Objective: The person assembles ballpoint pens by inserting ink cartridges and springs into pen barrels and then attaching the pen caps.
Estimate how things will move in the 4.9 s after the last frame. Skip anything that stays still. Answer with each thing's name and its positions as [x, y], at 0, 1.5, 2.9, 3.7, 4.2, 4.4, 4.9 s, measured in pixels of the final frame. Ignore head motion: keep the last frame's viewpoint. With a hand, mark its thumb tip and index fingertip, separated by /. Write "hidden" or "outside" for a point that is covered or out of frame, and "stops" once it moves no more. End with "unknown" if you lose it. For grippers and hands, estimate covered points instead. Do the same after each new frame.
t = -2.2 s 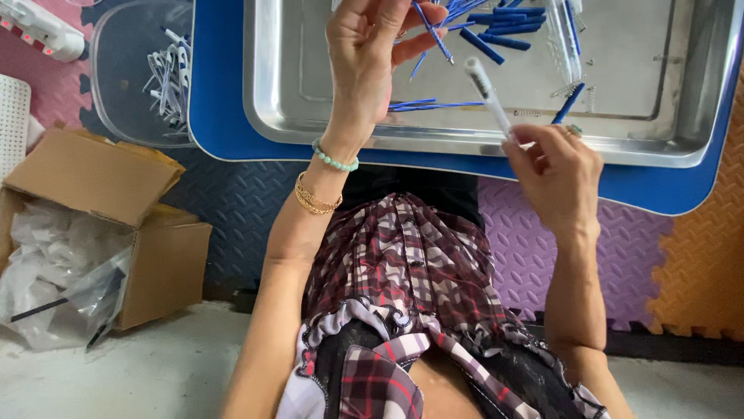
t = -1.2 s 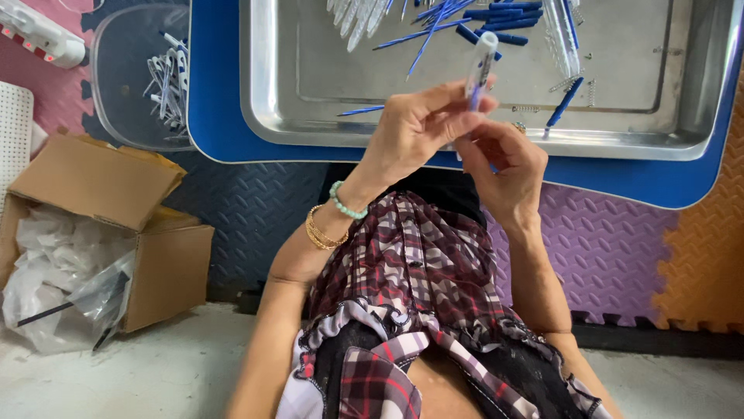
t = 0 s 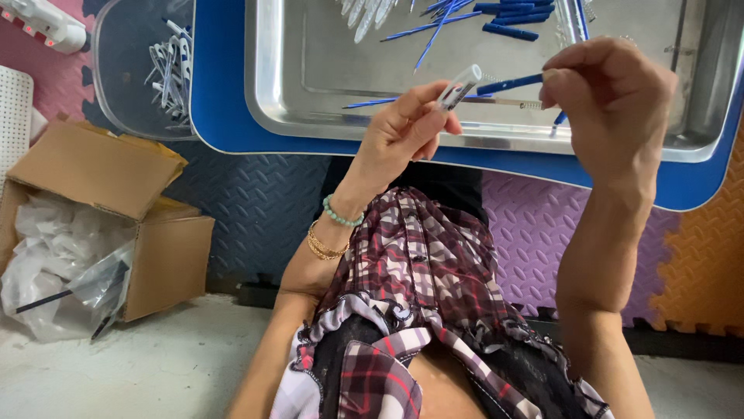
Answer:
clear pen barrel with white top: [448, 102] [463, 127] [466, 138] [465, 142] [459, 145] [459, 143] [454, 142]
dark blue pen plunger cap: [511, 84] [540, 97] [548, 83] [533, 86] [522, 75] [516, 78] [495, 91]
left hand: [437, 120]/[453, 88] [456, 128]/[480, 105] [469, 145]/[489, 118] [470, 148]/[484, 121] [462, 136]/[481, 107] [461, 138]/[478, 106] [455, 130]/[479, 102]
right hand: [558, 73]/[549, 69] [520, 97]/[521, 97] [537, 81]/[578, 45] [527, 79]/[537, 56] [502, 73]/[534, 63] [516, 67]/[529, 72] [506, 95]/[503, 93]

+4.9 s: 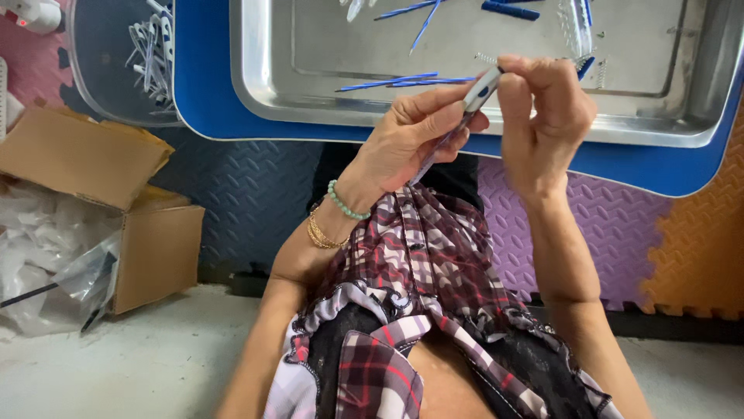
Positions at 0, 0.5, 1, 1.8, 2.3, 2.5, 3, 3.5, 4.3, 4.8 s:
clear pen barrel with white top: [456, 126] [460, 122] [465, 124] [461, 128] [456, 125] [448, 123] [435, 124] [111, 9] hidden hidden
dark blue pen plunger cap: [501, 70] [507, 67] [515, 70] [505, 70] [500, 69] [482, 67] [469, 69] hidden hidden hidden
thin blue ink cartridge: [437, 81] [437, 81] [437, 81] [437, 81] [437, 81] [437, 81] [437, 81] [441, 79] [427, 80] [466, 47]
left hand: [457, 112]/[482, 83] [460, 106]/[486, 84] [463, 110]/[491, 91] [465, 113]/[489, 104] [461, 104]/[486, 112] [448, 103]/[477, 105] [439, 101]/[470, 99] [120, 9]/[132, 11] [335, 55]/[352, 18] [464, 70]/[465, 57]
right hand: [513, 75]/[509, 72] [522, 71]/[511, 66] [533, 56]/[529, 64] [494, 66]/[522, 82] [520, 46]/[503, 54] [499, 72]/[491, 69] [484, 65]/[471, 63] [463, 84]/[469, 71] [463, 90]/[477, 85] [616, 70]/[628, 58]

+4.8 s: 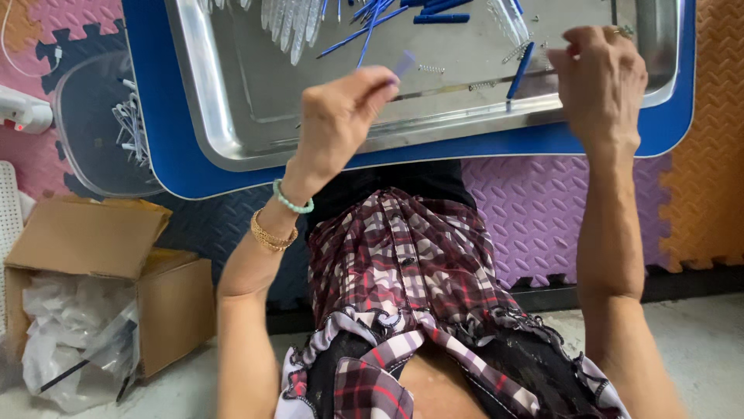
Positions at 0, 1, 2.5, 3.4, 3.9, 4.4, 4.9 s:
thin blue ink cartridge: [398, 70] [379, 64] [369, 76] [326, 49] [342, 81] [362, 100] [388, 88]
small metal spring: hidden [424, 100] [405, 114] [350, 70] hidden hidden hidden
clear pen barrel with white top: hidden hidden hidden [440, 72] [415, 128] [405, 163] [410, 151]
left hand: [397, 93]/[395, 81] [361, 48]/[350, 18] [363, 75]/[368, 62] [289, 43]/[294, 27] [320, 74]/[330, 46] [364, 131]/[377, 106] [386, 130]/[398, 103]
right hand: [557, 51]/[567, 37] [435, 106]/[428, 100] [424, 105]/[422, 92] [491, 103]/[494, 96] [446, 166]/[446, 158] [414, 189]/[417, 181] [413, 187]/[412, 180]

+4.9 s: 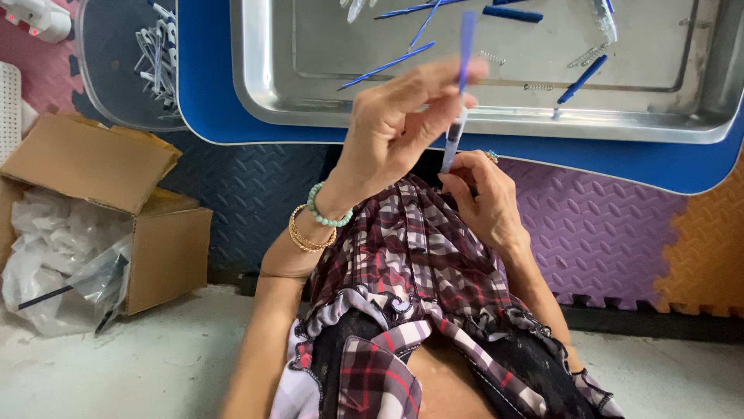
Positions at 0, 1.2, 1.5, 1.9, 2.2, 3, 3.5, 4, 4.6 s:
clear pen barrel with white top: [453, 140] [427, 104] [420, 106] [423, 115] [430, 112] [450, 121] [454, 132] [455, 139] [453, 149]
dark blue pen plunger cap: hidden [467, 91] [462, 110] [458, 115] [488, 107] [529, 84] [521, 87] [520, 84] [522, 79]
left hand: [457, 107]/[476, 81] [463, 116]/[459, 88] [459, 112]/[452, 105] [461, 118]/[461, 103] [467, 114]/[472, 92] [464, 134]/[477, 89] [466, 139]/[488, 100] [461, 142]/[484, 100] [469, 132]/[500, 102]
right hand: [447, 177]/[449, 170] [463, 123]/[473, 110] [459, 125]/[472, 122] [474, 128]/[468, 116] [517, 113]/[507, 100] [565, 66]/[550, 62] [527, 72]/[538, 60] [527, 72]/[524, 56] [539, 57]/[520, 51]

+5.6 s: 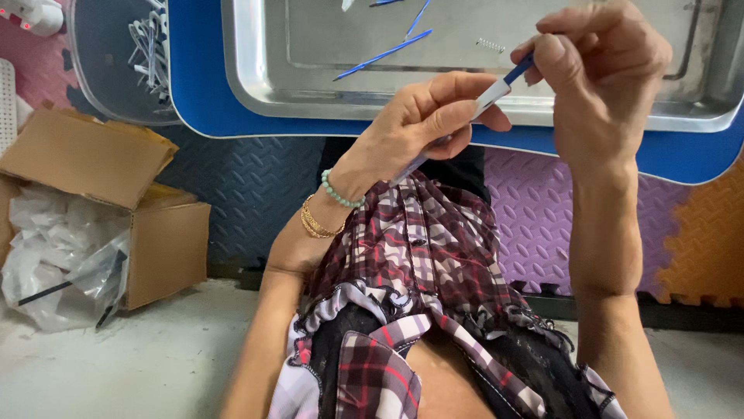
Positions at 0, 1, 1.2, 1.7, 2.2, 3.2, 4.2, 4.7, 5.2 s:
clear pen barrel with white top: [452, 133] [457, 121] stops
dark blue pen plunger cap: [525, 63] [522, 57] [515, 56] [510, 63] hidden hidden hidden hidden hidden
left hand: [471, 106]/[504, 83] [461, 114]/[495, 83] [460, 104]/[497, 93] [460, 103]/[493, 102] [460, 108]/[488, 92] [465, 105]/[493, 105] [464, 109]/[491, 100] stops
right hand: [544, 42]/[547, 30] [540, 34]/[526, 44] [528, 33]/[527, 47] [520, 38]/[519, 55] [509, 42]/[516, 64] [513, 56]/[520, 64] [513, 56]/[521, 73] [509, 59]/[515, 83] [505, 68]/[516, 81]

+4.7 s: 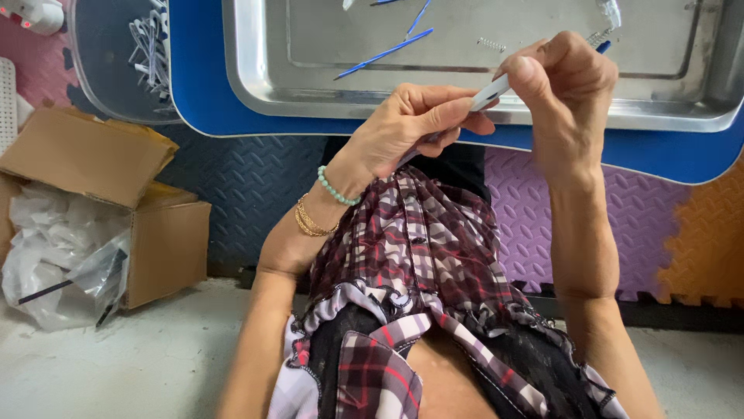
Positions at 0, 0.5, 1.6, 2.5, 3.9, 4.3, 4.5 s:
thin blue ink cartridge: [382, 55] [382, 55] [382, 55] [382, 55] [393, 61] [404, 57] [417, 71]
left hand: [465, 107]/[493, 98] [465, 109]/[493, 97] [469, 101]/[498, 98] [463, 95]/[494, 92] [100, 36]/[54, 19] [386, 78]/[389, 40] [381, 74]/[382, 81]
right hand: [512, 58]/[518, 82] [508, 67]/[519, 80] [525, 69]/[519, 75] [531, 56]/[521, 51] [445, 39]/[432, 34] [426, 74]/[442, 55] [441, 77]/[443, 68]

